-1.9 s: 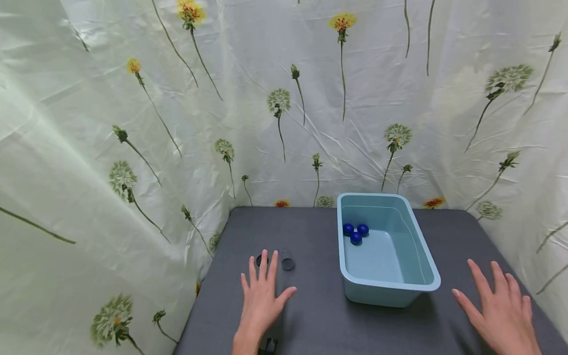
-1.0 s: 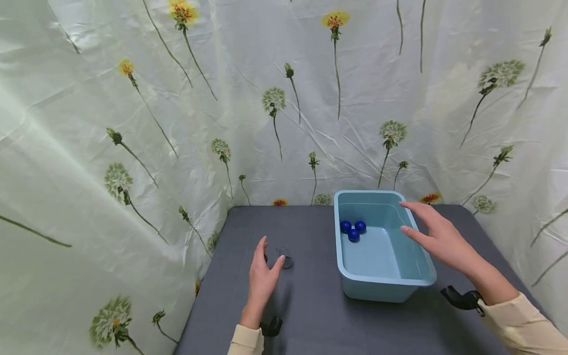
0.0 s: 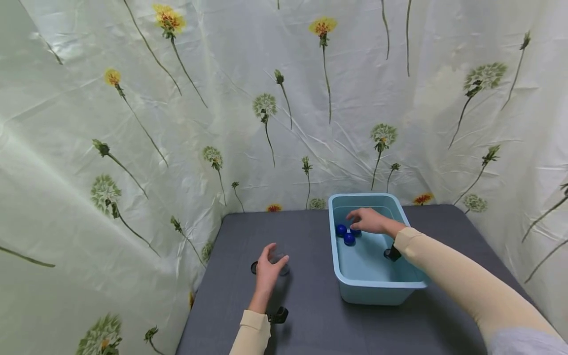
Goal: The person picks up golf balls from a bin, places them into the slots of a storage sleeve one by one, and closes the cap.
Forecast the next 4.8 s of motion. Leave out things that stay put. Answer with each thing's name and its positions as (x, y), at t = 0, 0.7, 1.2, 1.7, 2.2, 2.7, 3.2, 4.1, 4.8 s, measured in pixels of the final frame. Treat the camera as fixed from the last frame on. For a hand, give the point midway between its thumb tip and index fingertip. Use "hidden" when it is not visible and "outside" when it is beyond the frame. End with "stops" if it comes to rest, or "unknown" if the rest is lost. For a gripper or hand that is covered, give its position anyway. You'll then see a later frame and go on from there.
blue golf ball: (349, 240) (347, 240) (349, 247) (351, 249) (354, 253) (356, 248) (356, 237) (338, 243) (327, 251)
clear plastic storage sleeve: (281, 263) (281, 263) (282, 261) (283, 260) (284, 261) (287, 261) (294, 257) (304, 260) (307, 265)
left hand: (279, 251) (285, 257) (288, 259) (291, 257) (291, 258) (292, 263) (296, 258) (307, 263) (310, 268)
right hand: (347, 224) (346, 238) (347, 252) (350, 254) (354, 258) (355, 254) (354, 242) (332, 249) (323, 257)

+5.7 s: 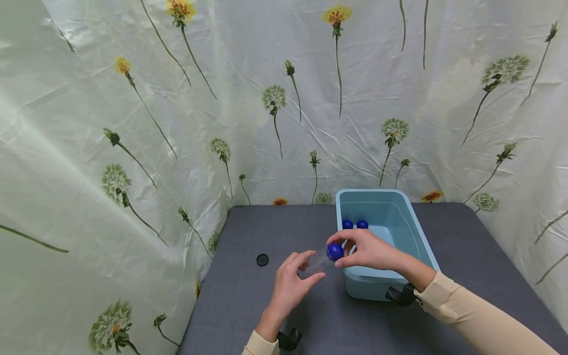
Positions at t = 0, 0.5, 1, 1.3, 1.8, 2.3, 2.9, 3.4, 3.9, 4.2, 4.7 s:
blue golf ball: (335, 252) (304, 273) (306, 274) (305, 273) (303, 273) (302, 274) stops
blue golf ball: (362, 225) (362, 225) (362, 225) (362, 225) (362, 226) (359, 228) (362, 237) (361, 236) (363, 229) stops
right hand: (330, 257) (332, 253) (348, 218) (350, 215) (358, 223) (359, 229) (360, 239) (360, 237) stops

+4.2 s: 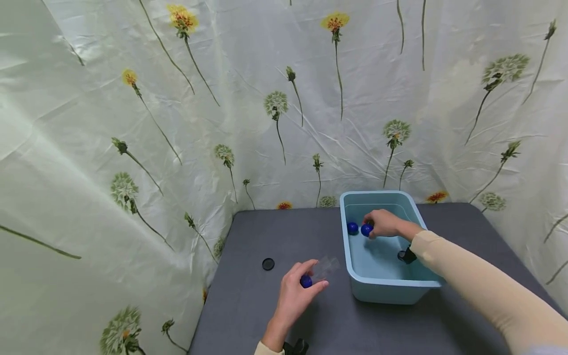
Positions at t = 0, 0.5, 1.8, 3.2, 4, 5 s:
blue golf ball: (367, 230) (370, 231) (339, 259) (318, 274) (313, 274) (311, 275)
blue golf ball: (352, 229) (352, 229) (352, 229) (352, 229) (353, 229) (355, 243)
right hand: (365, 233) (366, 235) (333, 264) (343, 219) (351, 223) (354, 245)

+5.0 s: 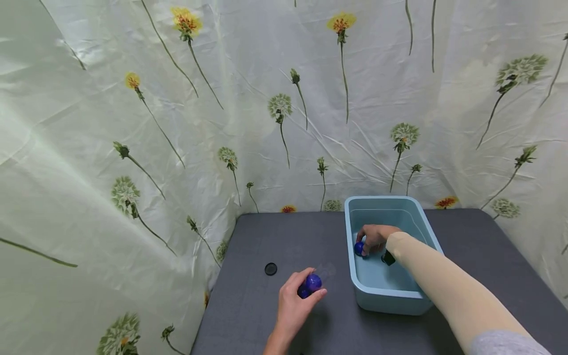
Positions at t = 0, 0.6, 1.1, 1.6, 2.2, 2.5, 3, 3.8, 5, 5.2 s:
blue golf ball: (304, 291) (305, 292) (308, 292) (312, 292) (312, 295) (311, 297) (308, 299) (259, 311) (243, 331) (244, 330)
blue golf ball: (313, 283) (315, 284) (318, 285) (322, 285) (322, 287) (320, 289) (318, 291) (266, 300) (250, 318) (250, 319)
blue golf ball: (359, 248) (365, 241) (369, 240) (364, 246) (349, 267) (345, 270) (329, 283) (274, 289) (258, 305) (259, 307)
clear plastic storage sleeve: (317, 280) (319, 281) (322, 282) (325, 282) (326, 284) (324, 286) (322, 288) (269, 296) (253, 315) (253, 316)
left hand: (319, 282) (320, 283) (324, 283) (328, 284) (328, 287) (327, 288) (325, 290) (272, 298) (256, 314) (257, 315)
right hand: (359, 251) (365, 246) (366, 245) (360, 251) (345, 274) (342, 278) (338, 280) (285, 285) (263, 278) (266, 280)

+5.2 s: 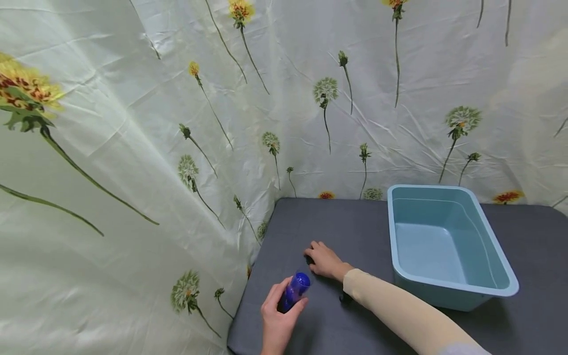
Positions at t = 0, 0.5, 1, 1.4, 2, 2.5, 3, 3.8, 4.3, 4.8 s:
blue golf ball: (287, 302) (298, 300) (307, 291) (327, 287) (342, 292) (342, 291) (343, 291) (344, 289) (346, 288) (336, 274)
blue golf ball: (293, 293) (305, 290) (314, 282) (334, 279) (351, 285) (351, 285) (352, 285) (353, 283) (354, 281) (344, 268)
blue golf ball: (301, 282) (313, 280) (322, 272) (344, 271) (362, 278) (362, 277) (363, 278) (363, 275) (364, 275) (355, 264)
clear plastic storage sleeve: (296, 290) (307, 288) (316, 279) (337, 276) (354, 283) (354, 282) (355, 283) (356, 281) (357, 280) (348, 267)
round black cap: (309, 258) (317, 261) (337, 254) (362, 260) (379, 266) (375, 269) (374, 272) (374, 270) (375, 269) (367, 260)
left hand: (299, 289) (310, 287) (319, 279) (340, 277) (358, 284) (357, 284) (359, 284) (358, 283) (360, 282) (350, 270)
right hand: (303, 262) (309, 264) (326, 256) (350, 262) (369, 267) (364, 273) (365, 277) (364, 274) (366, 273) (361, 263)

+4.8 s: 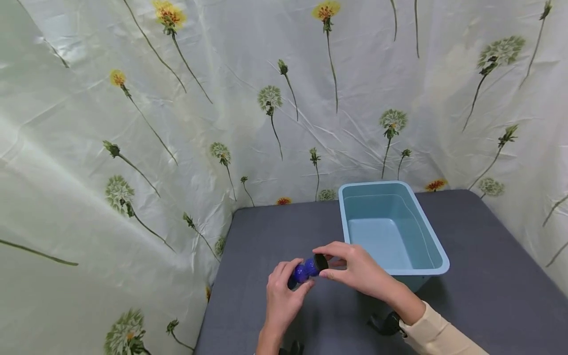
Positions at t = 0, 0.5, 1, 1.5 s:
blue golf ball: (294, 280) (279, 265) hidden hidden
blue golf ball: (301, 273) (282, 258) hidden hidden
blue golf ball: (311, 267) (286, 250) hidden hidden
clear plastic storage sleeve: (304, 271) (284, 254) (271, 245) (261, 246)
round black cap: (320, 262) (291, 240) (269, 234) (259, 235)
left hand: (307, 274) (289, 254) (273, 244) (263, 245)
right hand: (314, 266) (347, 243) (386, 236) (410, 238)

